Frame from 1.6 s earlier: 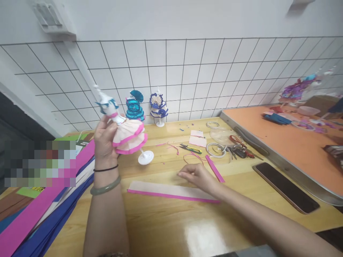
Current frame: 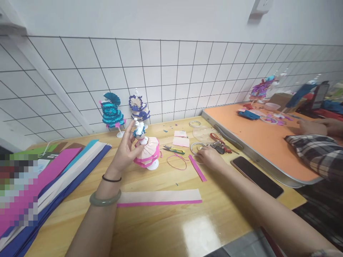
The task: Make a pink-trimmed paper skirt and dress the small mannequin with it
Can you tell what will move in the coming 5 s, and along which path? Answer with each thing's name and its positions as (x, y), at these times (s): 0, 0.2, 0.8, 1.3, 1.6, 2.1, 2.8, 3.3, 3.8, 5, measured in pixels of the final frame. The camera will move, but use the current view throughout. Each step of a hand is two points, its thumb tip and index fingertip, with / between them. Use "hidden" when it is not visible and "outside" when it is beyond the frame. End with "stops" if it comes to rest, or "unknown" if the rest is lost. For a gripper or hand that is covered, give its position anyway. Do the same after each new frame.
roll of white double-sided tape: (198, 148) (207, 143) (209, 136) (212, 136) (219, 138) (220, 140) (214, 144) (204, 157) (208, 161) (204, 170)
short pink paper strip: (197, 168) (198, 163) (189, 169) (188, 176) (191, 175) (187, 188) (107, 181) (95, 189) stops
curled white tape backing strip: hidden hidden hidden hidden hidden hidden (207, 172) (194, 187) (194, 190) (190, 201)
left hand: (145, 144)/(134, 121) (137, 140)/(122, 116) (194, 169)/(189, 168) (191, 174)/(188, 176) (193, 177)/(188, 177) (190, 190)/(184, 189) (103, 178)/(103, 179) (180, 187)/(182, 180) (181, 190)/(188, 187) (178, 188)/(179, 185)
right hand: (199, 154)/(201, 159) (204, 150)/(204, 153) (206, 150)/(205, 150) (211, 150)/(209, 149) (217, 151)/(214, 151) (219, 154)/(216, 154) (209, 158)/(211, 157) (199, 171)/(199, 171) (198, 175)/(198, 176) (196, 182)/(193, 181)

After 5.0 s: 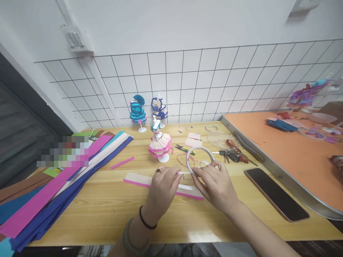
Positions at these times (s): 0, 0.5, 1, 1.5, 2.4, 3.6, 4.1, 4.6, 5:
small mannequin with pink-trimmed cream skirt: (160, 142) (160, 142) (160, 142) (160, 142) (160, 142) (159, 145) (161, 150) (161, 154) (163, 155)
roll of white double-sided tape: (200, 161) (198, 165) (194, 154) (184, 140) (182, 138) (178, 136) (179, 138) (181, 143) (183, 143)
curled white tape backing strip: (187, 187) (183, 188) (175, 174) (172, 153) (173, 150) (178, 148) (178, 148) (182, 156) (182, 159)
left hand: (179, 175)/(180, 172) (175, 172)/(175, 175) (164, 156)/(162, 158) (158, 141)/(155, 144) (157, 136)/(154, 139) (155, 137)/(150, 140) (155, 142)/(149, 143) (156, 144)/(149, 145) (157, 145)/(150, 147)
right hand: (196, 174)/(193, 172) (193, 173)/(192, 170) (183, 154)/(184, 154) (175, 136)/(175, 138) (174, 130)/(174, 132) (167, 133)/(172, 133) (166, 135)/(172, 135) (168, 139)/(177, 140) (171, 139)/(182, 142)

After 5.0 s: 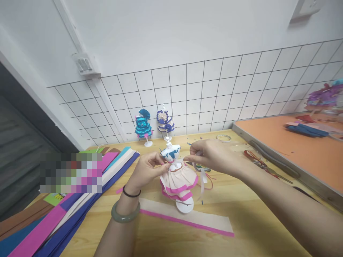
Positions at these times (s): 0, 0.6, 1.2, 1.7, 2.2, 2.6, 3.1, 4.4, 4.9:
small mannequin with pink-trimmed cream skirt: (177, 176) (181, 192) (183, 185) (187, 173) (191, 173) (190, 176) (187, 177) (179, 177) (177, 176)
roll of white double-sided tape: (200, 162) (200, 172) (205, 169) (210, 171) (216, 173) (213, 178) (208, 181) hidden hidden
curled white tape backing strip: (203, 183) (202, 191) (184, 214) (173, 216) (175, 216) (175, 229) (174, 224) (177, 215) (176, 214)
left hand: (170, 165)/(161, 168) (173, 175)/(170, 171) (177, 166)/(175, 159) (181, 163)/(184, 159) (176, 166)/(183, 163) (191, 171)/(183, 170) (191, 172)/(185, 166) (181, 168)/(177, 154) (177, 170)/(176, 157)
right hand: (186, 157)/(198, 160) (184, 168)/(191, 168) (189, 161)/(200, 164) (194, 157)/(203, 164) (199, 160)/(210, 166) (198, 163)/(209, 171) (194, 167)/(204, 175) (188, 164)/(185, 161) (184, 164)/(182, 167)

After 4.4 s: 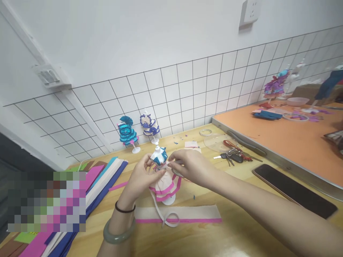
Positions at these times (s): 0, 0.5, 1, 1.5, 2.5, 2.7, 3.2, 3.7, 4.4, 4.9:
small mannequin with pink-trimmed cream skirt: (164, 178) (162, 178) (160, 176) (157, 177) (156, 174) (156, 173) (155, 174) (156, 179) (159, 189) (163, 191)
long cream paper strip with pink trim: (174, 214) (174, 214) (174, 214) (174, 214) (176, 227) (176, 229) (178, 240) stops
curled white tape backing strip: (165, 216) (164, 216) (159, 226) (141, 230) (136, 245) (140, 247) (145, 245) (142, 249) (141, 246) (141, 245)
left hand: (165, 169)/(161, 156) (162, 171)/(160, 159) (151, 165)/(158, 161) (149, 172)/(155, 171) (157, 166)/(157, 158) (153, 167)/(152, 157) (152, 171)/(152, 159) (153, 172)/(153, 160) (152, 180)/(154, 167) (155, 183)/(162, 173)
right hand: (171, 164)/(169, 162) (168, 164)/(167, 168) (167, 163)/(170, 170) (166, 164)/(168, 171) (165, 164)/(172, 173) (166, 167)/(171, 172) (168, 166)/(176, 176) (169, 157)/(174, 162) (161, 167)/(171, 168) (162, 175)/(166, 171)

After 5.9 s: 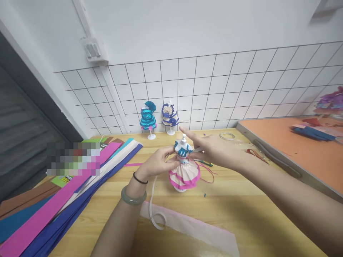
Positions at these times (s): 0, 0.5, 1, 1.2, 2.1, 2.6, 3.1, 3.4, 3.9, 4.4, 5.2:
small mannequin with pink-trimmed cream skirt: (184, 167) (183, 168) (181, 167) (181, 167) (182, 167) (168, 171) (162, 179) (163, 180) (160, 177) (158, 176) (155, 170)
roll of white double-sided tape: (203, 158) hidden hidden hidden hidden (191, 159) (185, 169) (184, 170) (181, 169) (177, 172) (176, 169)
yellow and black thread snips: (206, 163) (206, 163) (206, 163) (206, 163) (206, 163) (206, 163) (206, 163) (206, 163) (206, 163) (206, 163) (203, 150)
curled white tape backing strip: (154, 216) (154, 216) (154, 219) (152, 219) (185, 225) (198, 218) (202, 221) (205, 219) (198, 199) (191, 196) (191, 196)
left hand: (182, 162)/(188, 156) (183, 163)/(190, 155) (171, 162)/(173, 167) (182, 180)/(182, 189) (186, 159)/(185, 148) (174, 154)/(175, 145) (172, 163)/(171, 160) (173, 165)/(173, 161) (171, 163)/(174, 159) (170, 162)/(170, 158) (167, 160)/(170, 146)
right hand: (190, 154)/(181, 129) (190, 153)/(180, 133) (189, 153)/(180, 132) (187, 154)/(177, 131) (190, 155)/(176, 131) (192, 153)/(187, 141) (183, 169)/(181, 169) (177, 173)/(181, 179) (192, 166)/(190, 167) (214, 197)/(208, 200) (204, 152)/(201, 153)

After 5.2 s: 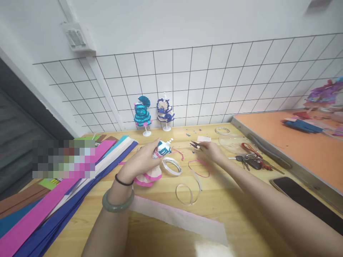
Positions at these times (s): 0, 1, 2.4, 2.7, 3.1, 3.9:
small mannequin with pink-trimmed cream skirt: (150, 168) (150, 163) (139, 170) stops
roll of white double-sided tape: (171, 166) (168, 166) (164, 169) stops
yellow and black thread snips: (198, 146) (171, 151) (161, 156) (162, 157) stops
left hand: (162, 157)/(165, 143) (160, 154)/(164, 147) (152, 158)/(157, 154) (152, 161)/(161, 156) (156, 161)/(164, 154) (150, 158)/(157, 151)
right hand: (200, 147)/(196, 149) (174, 155)/(173, 155) (164, 159)/(165, 158) stops

